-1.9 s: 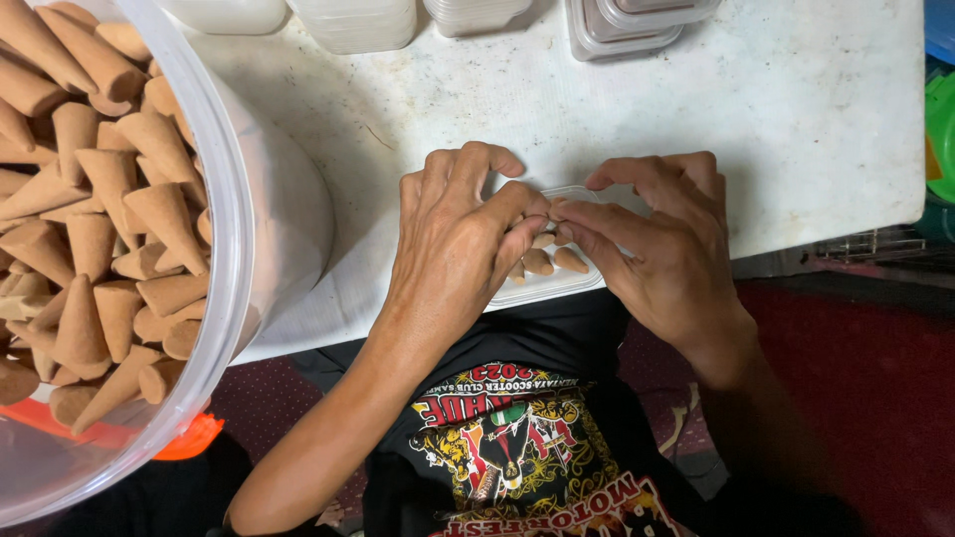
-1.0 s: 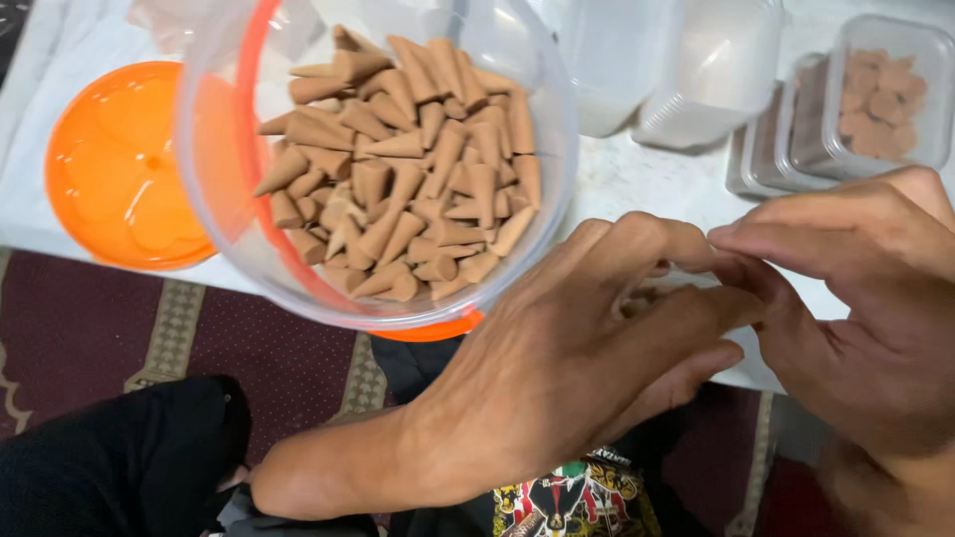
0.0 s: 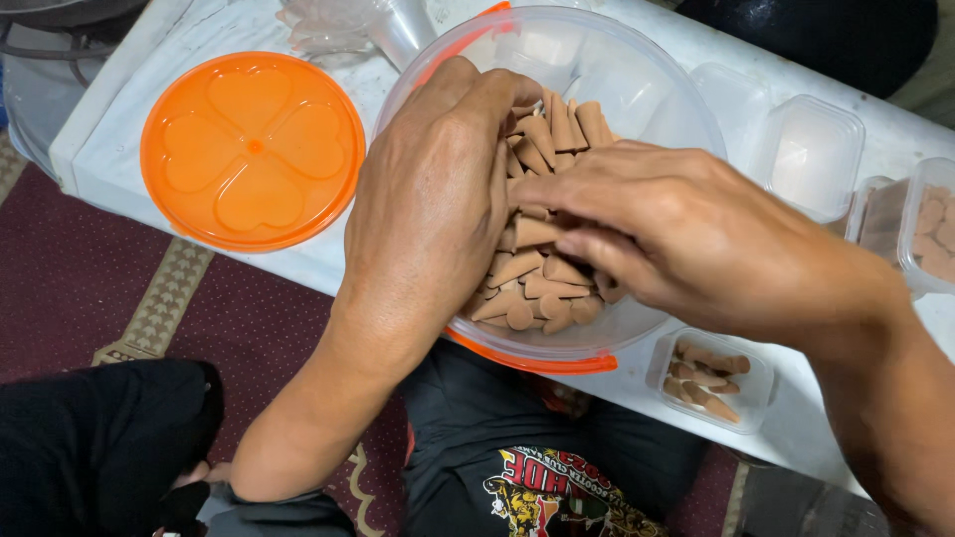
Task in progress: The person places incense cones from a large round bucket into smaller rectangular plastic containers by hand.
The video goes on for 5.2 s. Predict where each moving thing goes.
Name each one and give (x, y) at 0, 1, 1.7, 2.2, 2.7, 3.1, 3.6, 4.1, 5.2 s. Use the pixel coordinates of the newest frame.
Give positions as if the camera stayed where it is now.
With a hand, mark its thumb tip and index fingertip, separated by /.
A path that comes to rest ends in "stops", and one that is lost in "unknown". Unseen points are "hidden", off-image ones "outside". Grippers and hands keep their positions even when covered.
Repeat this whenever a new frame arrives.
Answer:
brown incense cone: hidden (794, 393) (730, 381) (746, 393) (729, 402) (712, 404) (706, 400) (706, 402) (715, 412)
left hand: (513, 136)/(533, 107) (799, 374)/(813, 365) (733, 379)/(730, 378) (742, 378)/(735, 371) (749, 380)/(746, 374) (733, 383)/(745, 368) (734, 382)/(746, 368) (736, 386)/(748, 372) (739, 382)/(731, 378)
right hand: (557, 246)/(511, 205) (823, 404)/(853, 394) (747, 377)/(766, 379) (773, 390)/(799, 398) (756, 399)/(780, 403) (755, 406)/(748, 397) (761, 407)/(749, 397) (746, 402)/(746, 395) (762, 390)/(769, 387)

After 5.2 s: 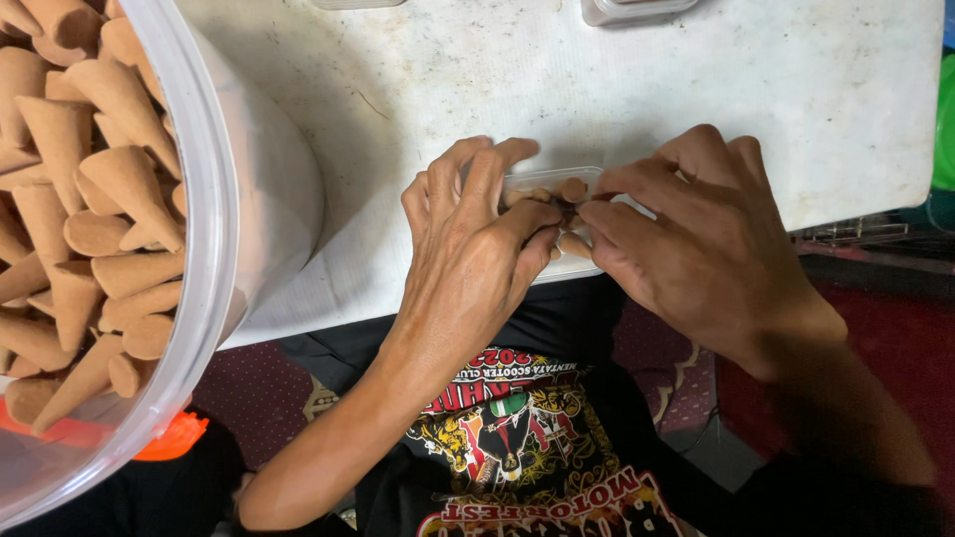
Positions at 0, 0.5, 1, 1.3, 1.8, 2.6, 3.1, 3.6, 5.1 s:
brown incense cone: hidden hidden hidden hidden hidden outside (619, 234) (611, 239) (580, 249)
left hand: (554, 231)/(548, 227) (555, 234)/(555, 219) (571, 259)/(563, 245) (437, 477)/(421, 470) outside outside (552, 348)/(563, 363) (547, 247)/(556, 228) (546, 268)/(537, 259)
right hand: (596, 217)/(595, 216) (598, 223)/(592, 216) (612, 216)/(604, 215) (506, 241)/(484, 217) outside outside (633, 234)/(640, 199) (610, 241)/(606, 227) (608, 247)/(602, 260)

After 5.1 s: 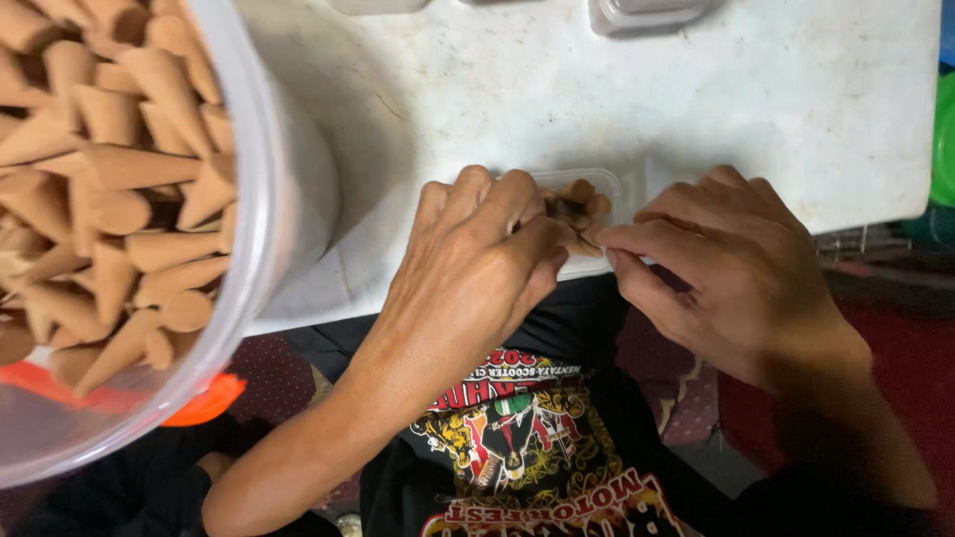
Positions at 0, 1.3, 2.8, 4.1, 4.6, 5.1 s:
brown incense cone: hidden hidden hidden (468, 217) (696, 174) (647, 169)
left hand: (559, 255)/(550, 247) outside outside unknown
right hand: (618, 238)/(612, 249) outside (196, 224)/(212, 211) (544, 197)/(570, 149) (697, 214)/(767, 54) (674, 189)/(680, 147)

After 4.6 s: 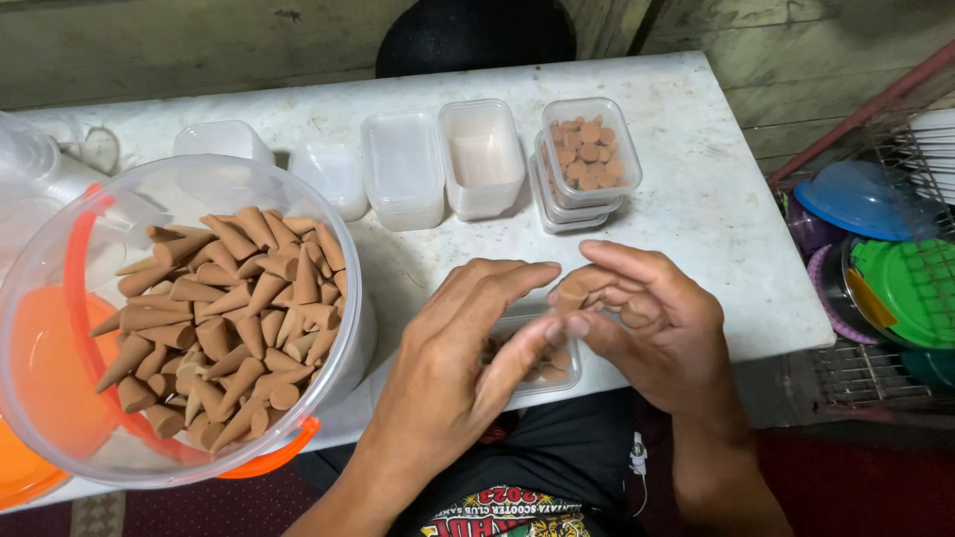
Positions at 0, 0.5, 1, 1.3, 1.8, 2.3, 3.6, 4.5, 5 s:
brown incense cone: (569, 303) (554, 304) (522, 336) (482, 344) (481, 342) hidden hidden hidden hidden
left hand: (547, 328)/(552, 274) (527, 327)/(536, 329) (472, 336)/(479, 316) (466, 350)/(470, 325) (463, 350)/(467, 326) (467, 350)/(471, 325) (465, 332)/(478, 317) (445, 362)/(451, 328) (96, 310)/(110, 273)
right hand: (575, 324)/(586, 248) (568, 313)/(570, 292) (531, 347)/(530, 324) (493, 352)/(488, 348) (486, 355)/(483, 345) (512, 346)/(479, 339) (478, 336)/(480, 339) (474, 328)/(483, 322) (249, 287)/(227, 303)

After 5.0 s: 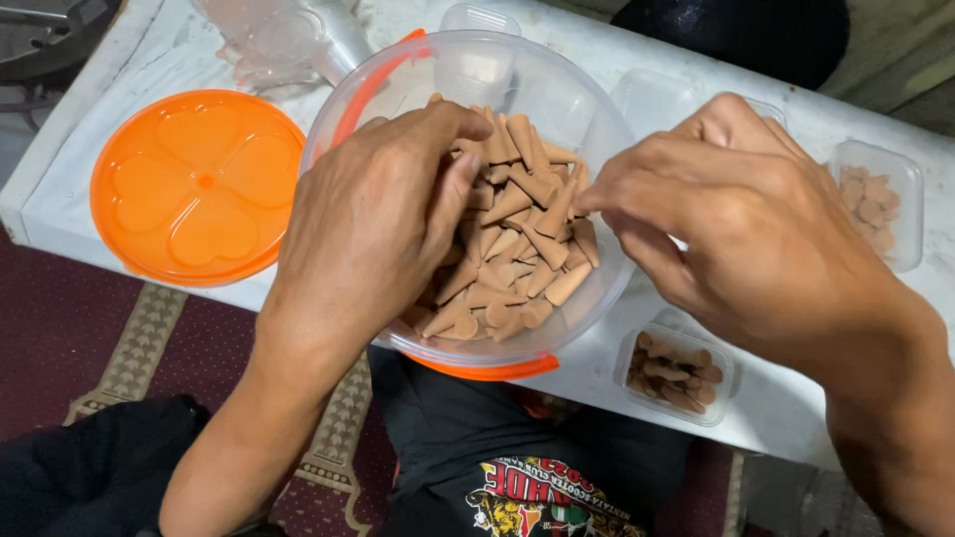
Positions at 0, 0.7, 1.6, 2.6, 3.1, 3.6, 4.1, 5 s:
brown incense cone: hidden hidden (528, 250) (818, 334) (801, 369) (715, 366) (676, 364) (668, 369)
left hand: (462, 162)/(475, 130) (456, 185)/(466, 168) (449, 194)/(477, 143) (722, 363)/(762, 315) (724, 348)/(727, 337) (663, 358)/(668, 320) (657, 361)/(663, 315) (655, 359)/(660, 314)
right hand: (607, 204)/(576, 209) (564, 261)/(583, 261) (547, 237)/(571, 263) (858, 326)/(834, 307) (796, 386)/(773, 379) (705, 389)/(712, 358) (668, 379)/(670, 373) (685, 391)/(664, 370)

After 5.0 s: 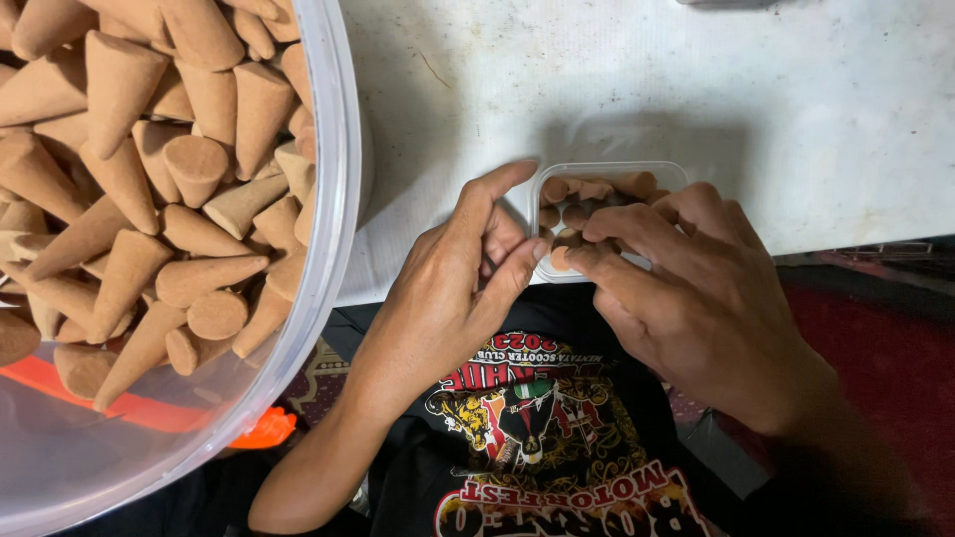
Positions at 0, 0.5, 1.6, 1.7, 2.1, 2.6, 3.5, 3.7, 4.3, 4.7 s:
small clear rectangular container: (609, 222) (614, 221) (591, 228) (589, 223) (587, 223) (589, 225) (550, 259) stops
left hand: (541, 249)/(535, 173) (556, 237)/(558, 159) (535, 270)/(530, 281) (537, 271)/(532, 286) (529, 260)/(525, 242) (534, 233)/(526, 194) outside/(623, 461) unknown
right hand: (601, 266)/(565, 249) (704, 242)/(667, 218) (657, 159)/(633, 108) (645, 147)/(621, 100) (619, 189)/(600, 166) (593, 204)/(556, 215) (603, 177)/(538, 193) unknown

